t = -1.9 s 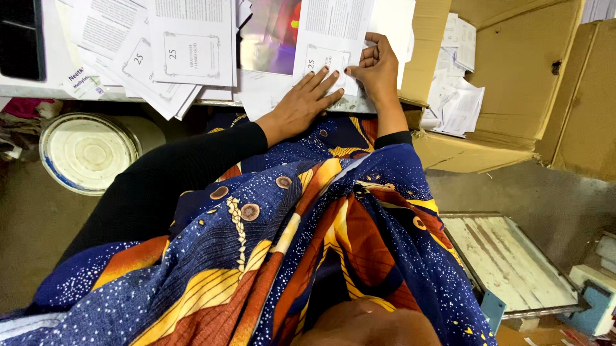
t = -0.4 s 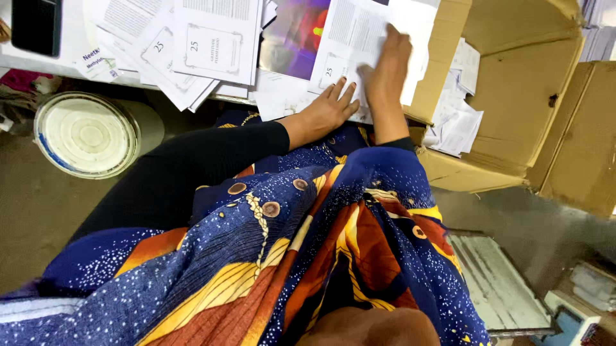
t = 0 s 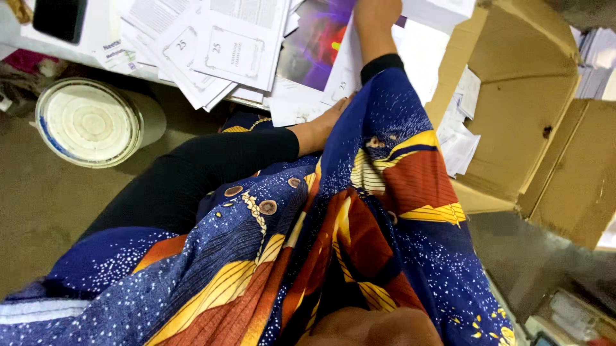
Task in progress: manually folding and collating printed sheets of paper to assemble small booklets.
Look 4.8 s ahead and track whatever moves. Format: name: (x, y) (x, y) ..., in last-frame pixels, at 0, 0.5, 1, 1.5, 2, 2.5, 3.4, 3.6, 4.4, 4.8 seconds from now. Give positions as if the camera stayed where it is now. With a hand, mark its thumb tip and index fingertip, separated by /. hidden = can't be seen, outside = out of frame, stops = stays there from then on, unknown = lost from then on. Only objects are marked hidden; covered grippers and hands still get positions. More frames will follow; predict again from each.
folded printed sheet marked 25: (346, 65) (361, 58) (364, 59) (372, 52) (351, 62) (351, 69) (369, 57) (369, 58) (369, 63) (369, 63)
left hand: (347, 122)/(359, 112) (353, 126)/(367, 115) (350, 129)/(372, 115) (348, 133)/(357, 124) (350, 131)/(369, 116) (350, 136)/(371, 119) (352, 134)/(362, 126) (353, 134)/(363, 127) (352, 137)/(366, 127) (352, 136)/(358, 134)
right hand: (356, 9)/outside outside (376, 49)/(379, 32) (338, 84)/(335, 80) (359, 31)/(357, 24) (352, 43)/(347, 35) (333, 93)/(335, 91) (334, 93)/(335, 90) (332, 92)/(336, 91) (328, 108)/(329, 105)

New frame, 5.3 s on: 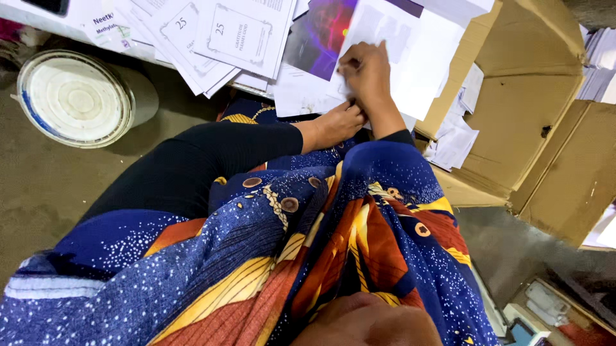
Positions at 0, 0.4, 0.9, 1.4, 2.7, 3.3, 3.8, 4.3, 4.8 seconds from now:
folded printed sheet marked 25: (375, 46) (357, 55) (375, 56) (383, 55) (422, 75) outside outside hidden hidden
folded printed sheet marked 25: (245, 29) (245, 29) (245, 29) (263, 21) (381, 80) (364, 58) (384, 52) stops
left hand: (353, 129)/(362, 120) (352, 124)/(362, 112) (298, 73)/(308, 57) (226, 11)/(219, 5) (338, 69)/(336, 61) (315, 54)/(314, 47) (340, 55)/(340, 49) (331, 67)/(338, 38) (339, 66)/(336, 33)
right hand: (342, 65)/(341, 66) outside/(381, 3) (407, 65)/(411, 63) (386, 94)/(403, 85) (412, 104)/(421, 102) (520, 10)/(550, 0) (395, 75)/(398, 72) (385, 84)/(395, 75) (377, 81)/(396, 75)

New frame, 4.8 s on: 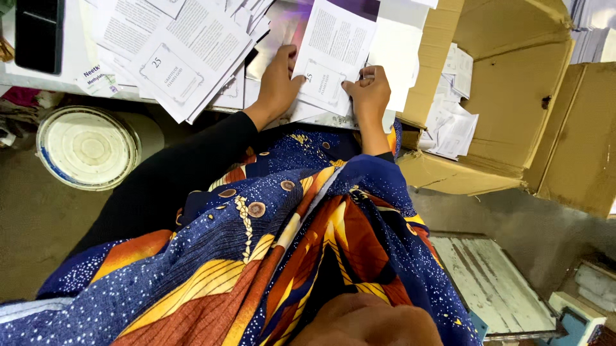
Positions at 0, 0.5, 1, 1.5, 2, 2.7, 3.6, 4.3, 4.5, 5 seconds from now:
folded printed sheet marked 25: (333, 58) (331, 54) (326, 68) (344, 99) (368, 110) (382, 89) outside outside stops
folded printed sheet marked 25: outside outside outside outside outside outside outside outside outside (239, 34)
left hand: (304, 77)/(295, 48) (323, 90)/(343, 71) (330, 96)/(343, 77) (327, 111)/(351, 86) (345, 107)/(366, 84) (351, 125)/(367, 92) (280, 45)/(277, 2) outside outside (222, 50)/(214, 47)
right hand: (343, 84)/(360, 76) (342, 90)/(352, 80) (347, 128)/(347, 122) (347, 107)/(350, 98) (365, 111)/(370, 93) (362, 110)/(375, 91) outside (370, 43)/(388, 10) (351, 74)/(359, 53) (311, 65)/(311, 48)

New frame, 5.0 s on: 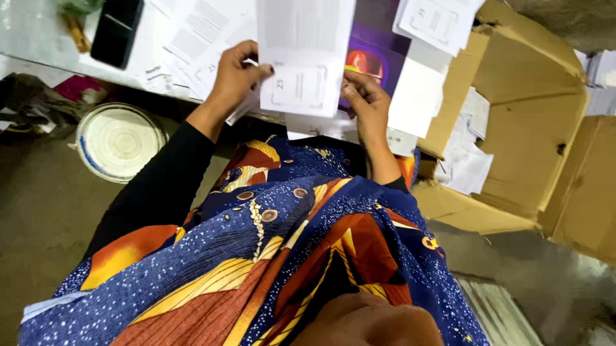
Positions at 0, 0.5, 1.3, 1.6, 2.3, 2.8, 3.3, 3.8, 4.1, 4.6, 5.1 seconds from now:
folded printed sheet marked 25: (303, 50) (330, 64) outside (423, 16) (423, 16) (423, 16) (423, 16) (423, 16) (423, 16) (423, 16) hidden
folded printed sheet marked 25: (221, 58) (221, 58) (242, 67) (257, 54) (308, 71) (315, 74) (339, 85) (352, 91) (351, 103) (357, 111) (358, 106)
left hand: (271, 67)/(266, 64) (304, 83)/(302, 74) (228, 72)/(210, 47) (235, 48)/(237, 42) (286, 72)/(291, 59) (285, 68)/(290, 61) (312, 80)/(316, 74) (322, 86)/(328, 78) (352, 104)/(358, 80) (350, 104)/(359, 83) (350, 104)/(360, 85)
right hand: (346, 87)/(347, 74) (348, 109)/(352, 100) (435, 34)/(453, 29) (366, 79)/(375, 65) (327, 109)/(331, 109) (337, 108)/(337, 105) (368, 104)/(366, 105) (370, 106)/(385, 95) (354, 108)/(366, 89) stops

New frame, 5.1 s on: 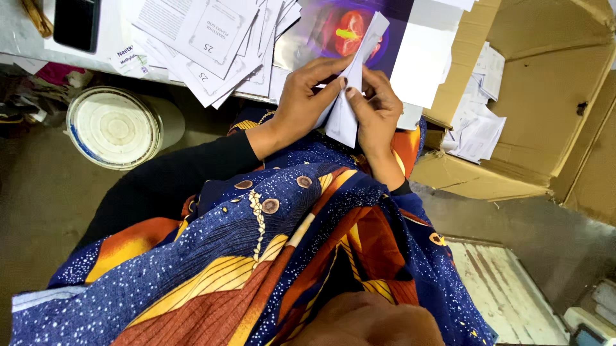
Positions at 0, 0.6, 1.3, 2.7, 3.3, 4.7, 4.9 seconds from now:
folded printed sheet marked 25: (352, 82) (352, 69) outside outside stops
bunch of printed sheets: (197, 24) (197, 24) (199, 25) (270, 37) (344, 41) (353, 45) (351, 44)
left hand: (342, 82)/(353, 58) (332, 82)/(321, 51) (196, 19)/outside (244, 79)/(250, 51) (288, 43)/(292, 37) (346, 57)/(340, 11) (336, 51)/(333, 5)
right hand: (349, 89)/(360, 65) (371, 89)/(384, 63) outside (324, 38)/(315, 16) (422, 55)/(425, 44) (379, 67)/(398, 51) (382, 66)/(397, 47)

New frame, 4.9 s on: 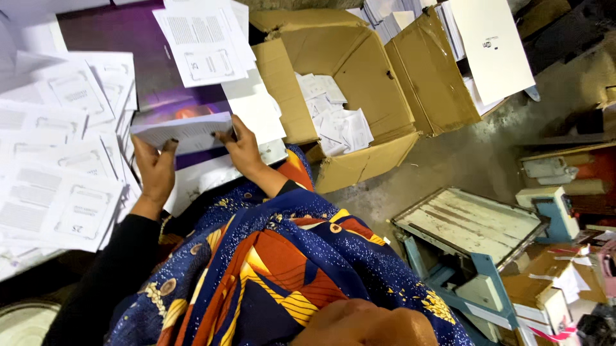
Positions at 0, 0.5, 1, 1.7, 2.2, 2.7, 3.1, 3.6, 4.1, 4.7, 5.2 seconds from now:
bunch of printed sheets: (183, 134) (171, 122) (169, 120) (198, 34) (205, 35) stops
bunch of printed sheets: (60, 206) (60, 206) (60, 206) (60, 206) (58, 203) (57, 200) (71, 195) (111, 192) (154, 156) (140, 150) (175, 133)
left hand: (174, 145)/(146, 119) (168, 147)/(143, 129) (170, 140)/(136, 132) (156, 190)/(147, 178) (36, 228)/(15, 223) (56, 243)/(47, 240) (61, 227)/(68, 224) (89, 226)/(78, 217) (103, 195)/(104, 182) (45, 204)/(50, 189) (121, 178)/(125, 167)
right hand: (217, 134)/(216, 117) (213, 142)/(217, 129) (223, 138)/(225, 125) (234, 57)/(242, 50) (199, 101)/(195, 91) (95, 149)/(69, 146) (92, 159)/(94, 147) (126, 181)/(127, 167) (192, 155)/(189, 147) (221, 137)/(219, 132) (208, 147)/(208, 140)

